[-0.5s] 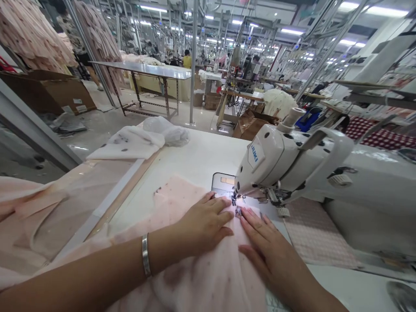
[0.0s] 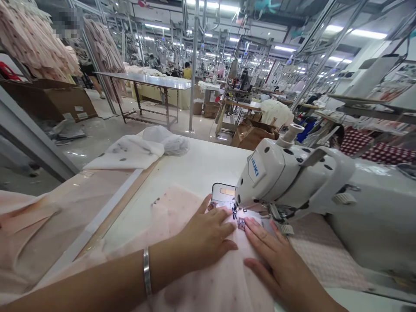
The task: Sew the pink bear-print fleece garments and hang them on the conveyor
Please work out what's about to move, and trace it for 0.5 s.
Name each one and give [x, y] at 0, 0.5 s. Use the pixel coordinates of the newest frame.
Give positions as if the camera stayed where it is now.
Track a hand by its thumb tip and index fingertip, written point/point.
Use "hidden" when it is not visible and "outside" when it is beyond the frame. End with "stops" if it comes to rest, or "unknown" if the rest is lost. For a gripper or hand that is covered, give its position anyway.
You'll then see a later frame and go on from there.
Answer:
pink bear-print fleece garment: [212, 270] [214, 253]
left hand: [239, 244]/[237, 228] [236, 225]/[232, 207]
right hand: [248, 259]/[241, 227] [248, 239]/[244, 217]

